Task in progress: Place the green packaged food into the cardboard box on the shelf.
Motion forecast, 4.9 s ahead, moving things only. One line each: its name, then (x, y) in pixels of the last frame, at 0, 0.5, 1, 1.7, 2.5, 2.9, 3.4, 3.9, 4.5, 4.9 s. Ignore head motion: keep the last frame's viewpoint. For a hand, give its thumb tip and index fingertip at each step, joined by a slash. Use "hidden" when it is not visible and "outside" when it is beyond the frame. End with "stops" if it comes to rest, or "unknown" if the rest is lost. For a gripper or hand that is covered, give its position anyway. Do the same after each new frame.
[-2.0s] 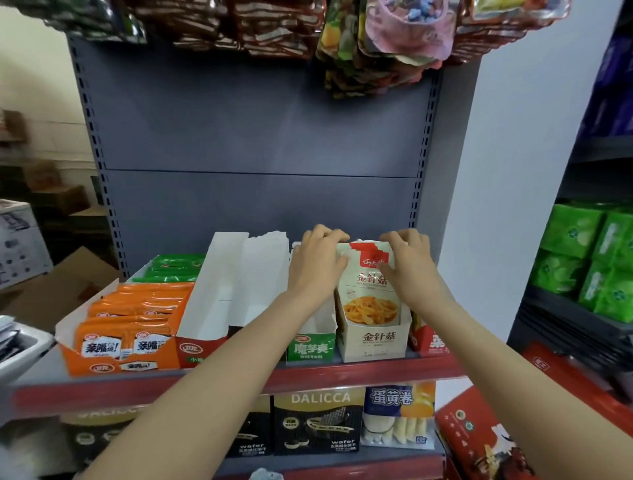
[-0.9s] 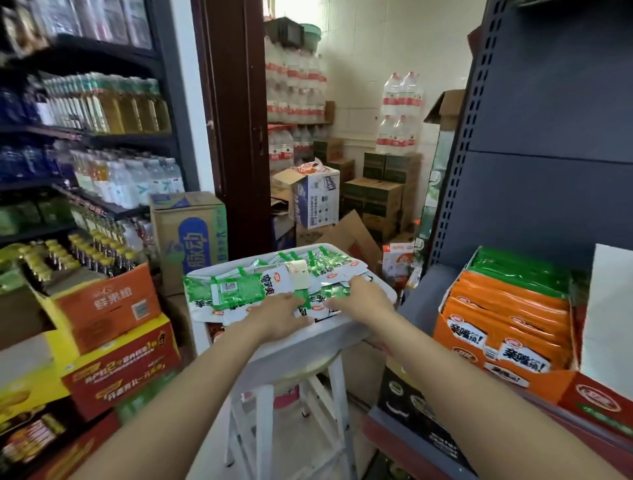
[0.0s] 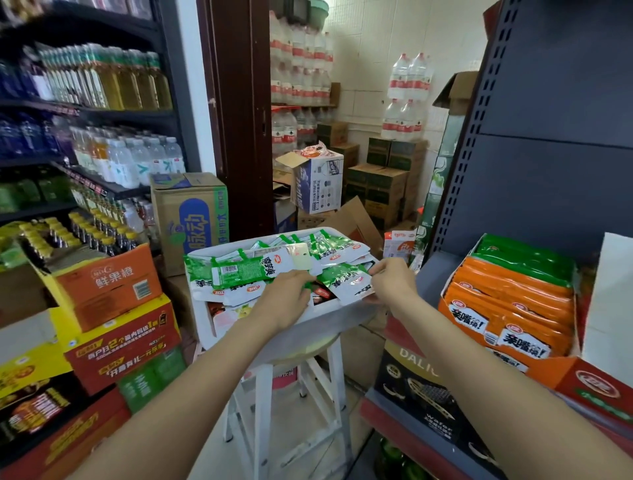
green konjac snack packets (first bunch): (341, 281) (381, 284) (582, 297) outside outside outside outside outside outside outside
left hand: (305, 288)/(314, 272) (399, 280)/(380, 267) (589, 264)/(556, 271) outside outside outside outside outside outside outside
right hand: (381, 277)/(369, 272) (425, 252)/(421, 245) (589, 277)/(597, 274) outside outside outside outside outside outside outside

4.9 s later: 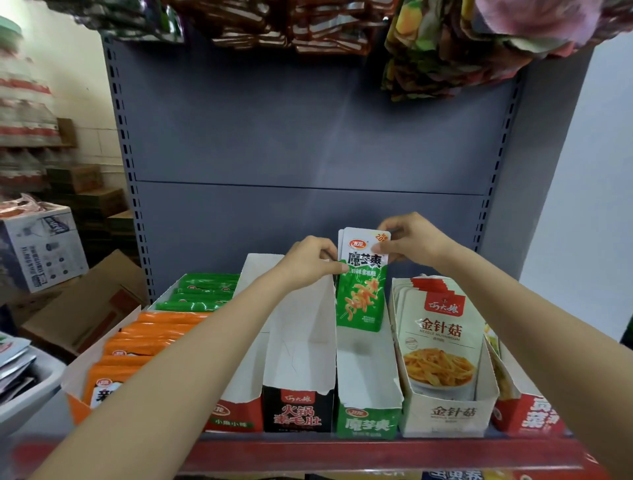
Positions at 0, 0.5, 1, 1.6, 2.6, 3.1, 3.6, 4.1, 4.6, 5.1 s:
green konjac snack packets (first bunch): (362, 279) (356, 300) (353, 312) stops
green konjac snack packets (second bunch): outside outside outside outside outside outside outside outside (43, 417) (81, 401)
left hand: (347, 267)/(339, 264) (343, 265)/(339, 264) (336, 261)/(338, 253) outside outside outside outside (58, 318)/(10, 249) (215, 351)/(194, 261) (209, 296)/(214, 294)
right hand: (373, 246)/(378, 247) (371, 265)/(374, 264) (368, 271)/(366, 266) (91, 333)/(76, 323) outside outside outside (62, 303)/(85, 308) (217, 288)/(226, 294) (229, 271)/(249, 268)

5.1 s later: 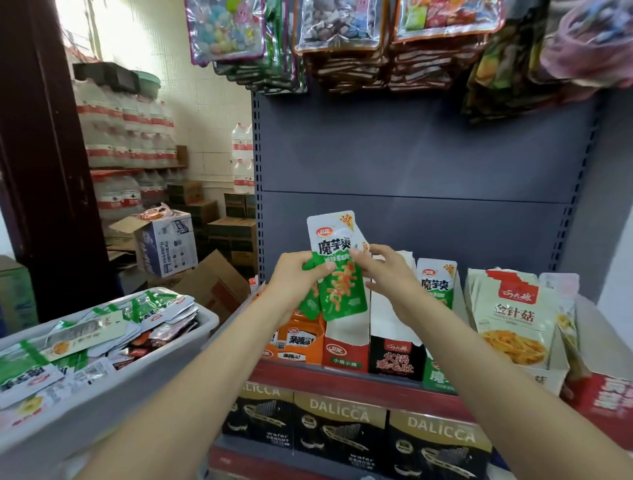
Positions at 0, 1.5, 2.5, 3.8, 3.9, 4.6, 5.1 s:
green konjac snack packets (second bunch): (336, 267) (448, 268) (440, 295) hidden hidden hidden hidden
white enoki mushroom packet: (84, 335) hidden hidden (92, 329) (96, 331) (34, 310) (26, 326)
left hand: (333, 264)/(335, 263) (430, 255)/(423, 244) (425, 261)/(428, 245) (100, 356)/(85, 334) (100, 349)/(93, 333) (27, 307)/(46, 307) (1, 321)/(21, 316)
right hand: (349, 246)/(357, 249) (447, 259)/(456, 250) (446, 261)/(439, 251) (134, 349)/(155, 335) (141, 346)/(157, 337) (125, 341)/(124, 334) (131, 337)/(119, 343)

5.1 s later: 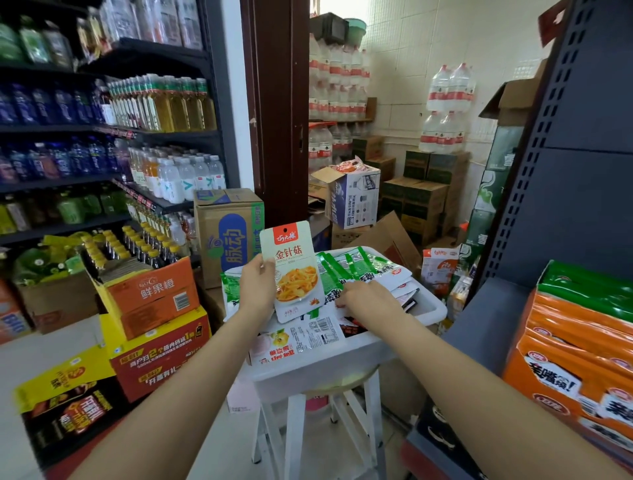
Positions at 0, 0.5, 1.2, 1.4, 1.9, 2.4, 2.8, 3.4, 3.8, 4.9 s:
white enoki mushroom packet: (293, 271) (288, 271) (429, 268) (586, 296) outside outside outside hidden hidden hidden
single green konjac snack packet: (334, 279) (336, 281) (531, 296) outside hidden outside outside outside stops
left hand: (269, 256)/(280, 253) (262, 258)/(271, 254) (394, 231)/(407, 231) (525, 243)/(542, 242) outside outside outside unknown
right hand: (355, 300)/(341, 301) (355, 300)/(334, 288) (572, 247)/(559, 249) outside unknown

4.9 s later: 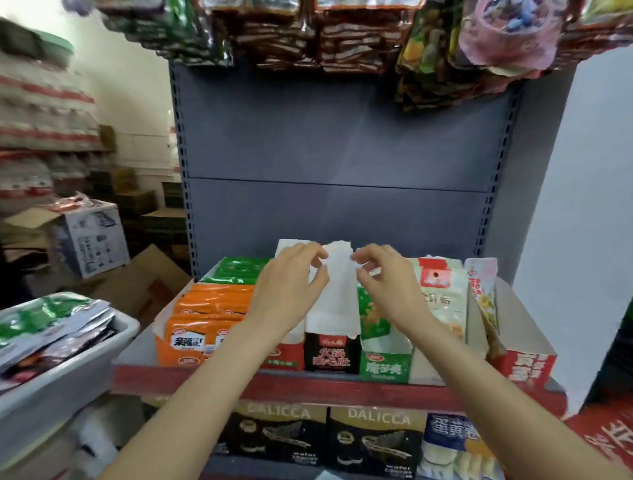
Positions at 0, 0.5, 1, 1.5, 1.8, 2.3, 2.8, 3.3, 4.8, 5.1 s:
green konjac snack packets (third bunch): hidden hidden outside outside outside (51, 336) (30, 319) (63, 293) (379, 244) (377, 249)
left hand: (323, 261)/(328, 253) outside/(1, 330) outside outside/(5, 338) outside (31, 362)/(34, 317) (1, 325)/outside (37, 287)/(27, 296) (369, 266)/(359, 255) (366, 262)/(360, 252)
right hand: (359, 267)/(351, 256) (71, 313)/(67, 302) (2, 345)/(39, 346) (4, 353)/(42, 340) (16, 343)/(34, 341) (68, 323)/(84, 316) (54, 291)/(51, 295) (88, 255)/(92, 255) (390, 236)/(391, 231) (386, 240)/(387, 236)

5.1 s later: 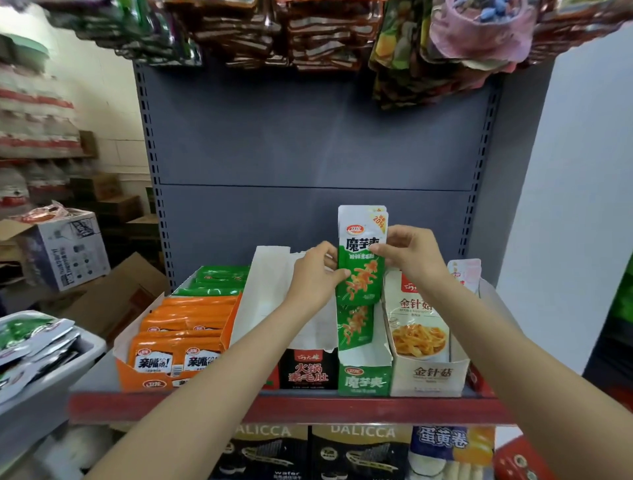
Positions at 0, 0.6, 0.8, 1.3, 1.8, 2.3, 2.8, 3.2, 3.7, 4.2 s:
green konjac snack packets (third bunch): (361, 255) (357, 296) (355, 310) (342, 309) stops
green konjac snack packets (fourth bunch): outside outside outside outside outside outside outside (0, 332) (52, 300) (130, 297)
left hand: (349, 269)/(342, 259) (352, 275)/(344, 250) (347, 280)/(339, 260) (233, 292)/(239, 286) outside outside outside outside/(5, 349) (51, 309)/(24, 296) (154, 308)/(112, 257)
right hand: (369, 246)/(370, 241) (368, 262)/(365, 242) (366, 271)/(359, 256) (252, 287)/(242, 282) (14, 357)/(26, 328) (18, 362)/(40, 347) (44, 340)/(49, 332) (37, 319)/(35, 321) (79, 302)/(89, 287) (157, 285)/(153, 292)

